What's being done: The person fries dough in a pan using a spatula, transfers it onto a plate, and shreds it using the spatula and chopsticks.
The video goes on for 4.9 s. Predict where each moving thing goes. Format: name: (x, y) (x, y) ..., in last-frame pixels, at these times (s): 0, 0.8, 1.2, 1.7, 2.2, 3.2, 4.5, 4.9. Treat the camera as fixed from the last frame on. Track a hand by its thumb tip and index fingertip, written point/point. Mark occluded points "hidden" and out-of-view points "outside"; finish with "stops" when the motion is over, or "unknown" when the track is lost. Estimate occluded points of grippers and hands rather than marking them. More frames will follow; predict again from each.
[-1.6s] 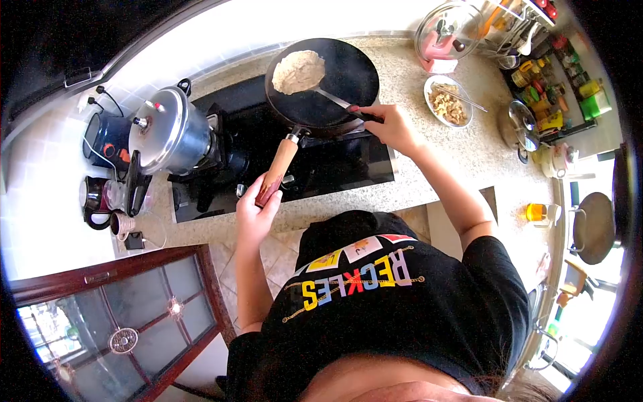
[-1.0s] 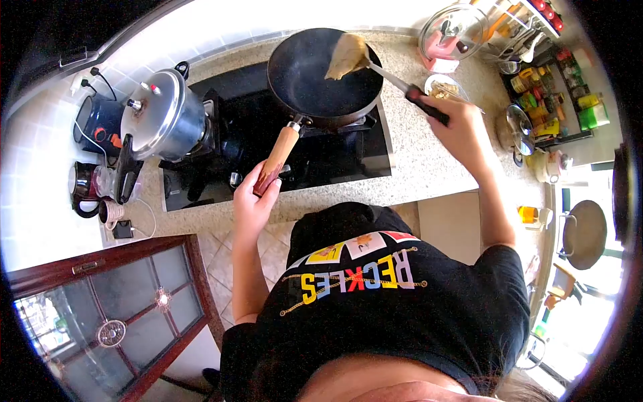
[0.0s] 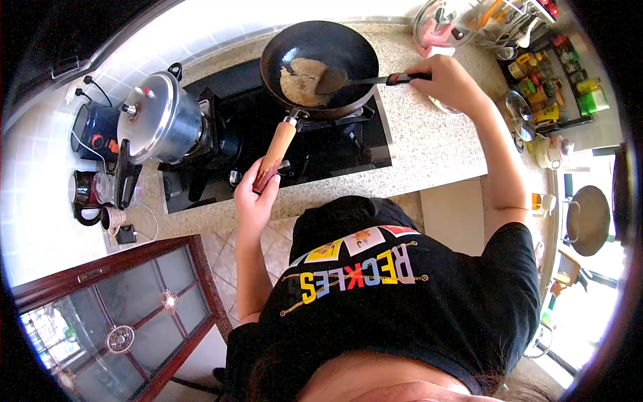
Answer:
metal spatula with black and red handle: (372, 80) (376, 78) (365, 72) (372, 61) (386, 62) (388, 76) (379, 79) (370, 82)
fried dough pancake: (303, 82) (306, 76) (318, 82) stops
left hand: (276, 177)/(267, 158) (276, 177)/(266, 157) (276, 176)/(266, 158) (273, 175)/(263, 158) (266, 173)/(258, 158) (264, 171)/(263, 157) stops
right hand: (415, 83)/(408, 72) (413, 80)/(410, 74) (407, 76)/(400, 66) (415, 69)/(411, 60) (438, 105)/(435, 87) (436, 117)/(435, 99) (430, 108)/(421, 89) (418, 102)/(406, 85)

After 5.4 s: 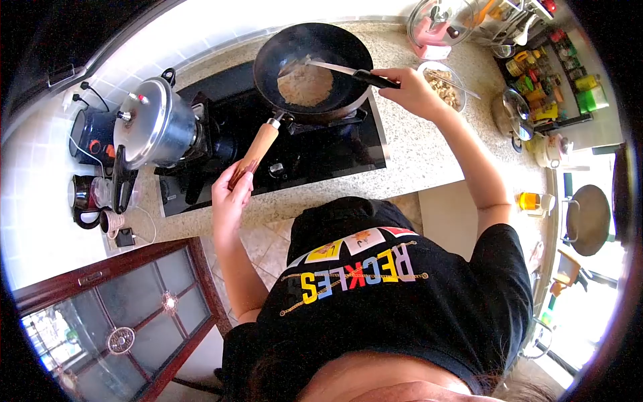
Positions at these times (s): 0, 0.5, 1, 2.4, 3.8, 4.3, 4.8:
metal spatula with black and red handle: (341, 68) (359, 75) (368, 73) (375, 87) (365, 79) (371, 61) (370, 68)
right hand: (385, 92)/(375, 74) (406, 104)/(396, 82) (414, 110)/(408, 89) (407, 132)/(403, 116) (406, 125)/(401, 130) (412, 63)/(413, 58) (403, 55)/(420, 62)

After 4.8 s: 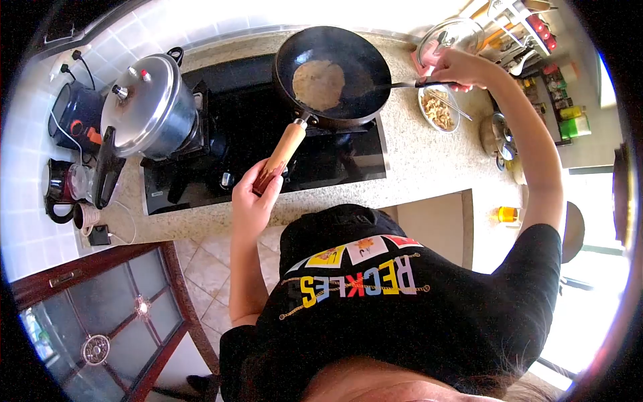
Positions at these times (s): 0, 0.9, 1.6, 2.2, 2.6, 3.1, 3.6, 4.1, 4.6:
metal spatula with black and red handle: (399, 84) (349, 92) (387, 96) (455, 128) (454, 146) (461, 149) (453, 143) (449, 140) (437, 123)
fried dough pancake: (318, 84) (304, 64) (333, 49) (424, 66) (444, 105) (445, 115) stops
pair of metal chopsticks: (451, 106) (451, 106) (451, 106) (451, 106) (451, 106) (451, 106) (451, 106) (452, 104) (482, 118)
left hand: (278, 177)/(274, 161) (279, 178)/(272, 161) (280, 178)/(273, 162) (273, 179)/(265, 157) (386, 204)/(390, 194) (461, 168)/(457, 172) (452, 168)/(448, 169) (449, 169)/(447, 172) (441, 158)/(437, 155)
right hand: (432, 78)/(445, 88) (382, 108)/(385, 116) (429, 140)/(421, 133) (474, 178)/(470, 169) (456, 176)/(453, 176) (456, 182)/(451, 169) (464, 132)/(461, 134) (464, 106)/(460, 109) (483, 111)/(481, 116)

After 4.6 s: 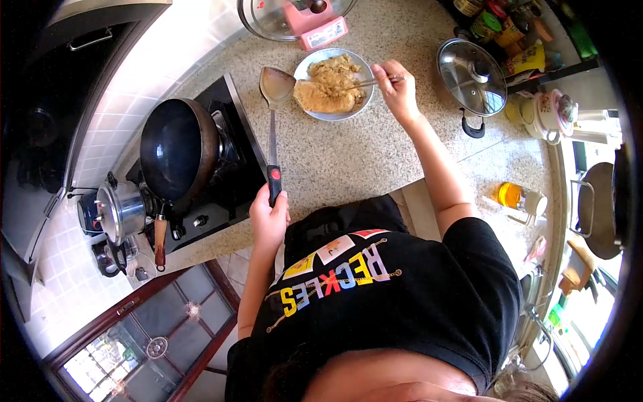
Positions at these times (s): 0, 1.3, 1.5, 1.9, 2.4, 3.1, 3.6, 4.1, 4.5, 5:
metal spatula with black and red handle: (273, 143) (297, 130) (296, 130) (304, 126) (297, 109) (289, 134) (291, 136) (293, 136) (292, 137) (297, 125)
pair of metal chopsticks: (368, 82) (379, 85) (379, 90) (374, 83) (373, 90) (345, 81) (341, 87) (356, 82) (367, 80) (357, 83)
left hand: (284, 191)/(284, 187) (295, 178)/(292, 170) (295, 179)/(293, 170) (303, 178)/(301, 168) (300, 163)/(300, 156) (293, 183)/(292, 179) (294, 183)/(293, 176) (296, 184)/(294, 177) (297, 184)/(297, 179) (304, 177)/(303, 170)
right hand: (373, 67)/(380, 73) (381, 80)/(384, 87) (383, 77)/(386, 84) (372, 74)/(375, 78) (366, 83)/(370, 84) (330, 81)/(338, 79) (336, 103)/(342, 99) (348, 92)/(356, 89) (359, 84)/(365, 82) (355, 86)/(360, 86)

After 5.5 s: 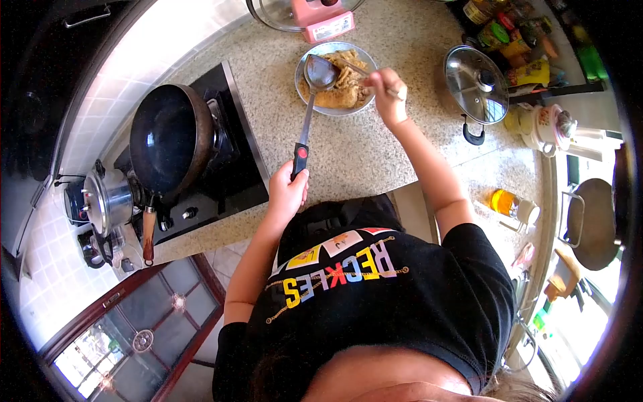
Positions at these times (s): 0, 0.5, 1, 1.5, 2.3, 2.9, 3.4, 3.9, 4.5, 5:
metal spatula with black and red handle: (306, 122) (306, 125) (293, 121) (297, 108) (296, 139) (300, 141) (302, 141) (300, 143) (301, 146) (297, 138)
pair of metal chopsticks: (369, 77) (399, 70) (373, 72) (380, 70) (365, 119) (367, 116) (365, 116) (368, 103) (386, 102) (386, 92)
left hand: (306, 171)/(307, 174) (308, 173)/(307, 175) (299, 173)/(299, 180) (302, 160)/(303, 162) (297, 192)/(295, 183) stops
right hand: (372, 74)/(372, 80) (411, 57)/(398, 63) (371, 65)/(370, 70) (374, 62)/(376, 65) (356, 122)/(363, 121) (355, 120)/(362, 118) (359, 124)/(366, 120) (367, 101)/(367, 103) (402, 93)/(391, 98) (386, 84)/(385, 89)

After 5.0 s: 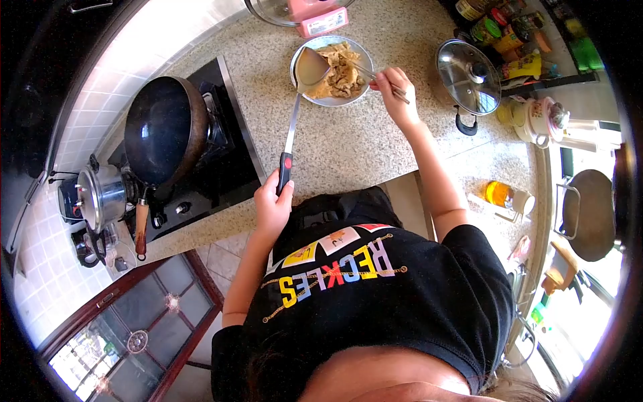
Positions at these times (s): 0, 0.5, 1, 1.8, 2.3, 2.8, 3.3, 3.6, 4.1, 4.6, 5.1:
metal spatula with black and red handle: (291, 128) (311, 114) (277, 115) (275, 121) (279, 121) (299, 115) (302, 115) (305, 119) (295, 124) (300, 118) (290, 112)
fried dough pancake: (321, 78) (321, 73) (321, 74) (321, 72) (331, 71) (335, 73) (332, 73) (336, 72) stops
pair of metal chopsticks: (379, 81) (385, 73) (362, 95) (338, 110) (382, 93) (371, 83) (360, 94) (361, 94) (377, 72) (376, 73) (385, 95)
left hand: (290, 183)/(288, 175) (307, 165)/(305, 154) (282, 166)/(282, 156) (282, 173)/(281, 164) (285, 173)/(284, 164) (295, 167)/(295, 158) (297, 166)/(294, 152) (300, 169)/(298, 157) (294, 175)/(289, 162) (296, 172)/(294, 160) (292, 165)/(287, 153)
right hand: (379, 74)/(378, 79) (381, 64)/(382, 65) (360, 80)/(356, 87) (328, 110)/(334, 107) (384, 83)/(379, 91) (366, 77)/(365, 83) (351, 89)/(359, 92) (351, 93)/(357, 94) (376, 61)/(373, 67) (372, 63)/(373, 64) (378, 87)/(382, 88)

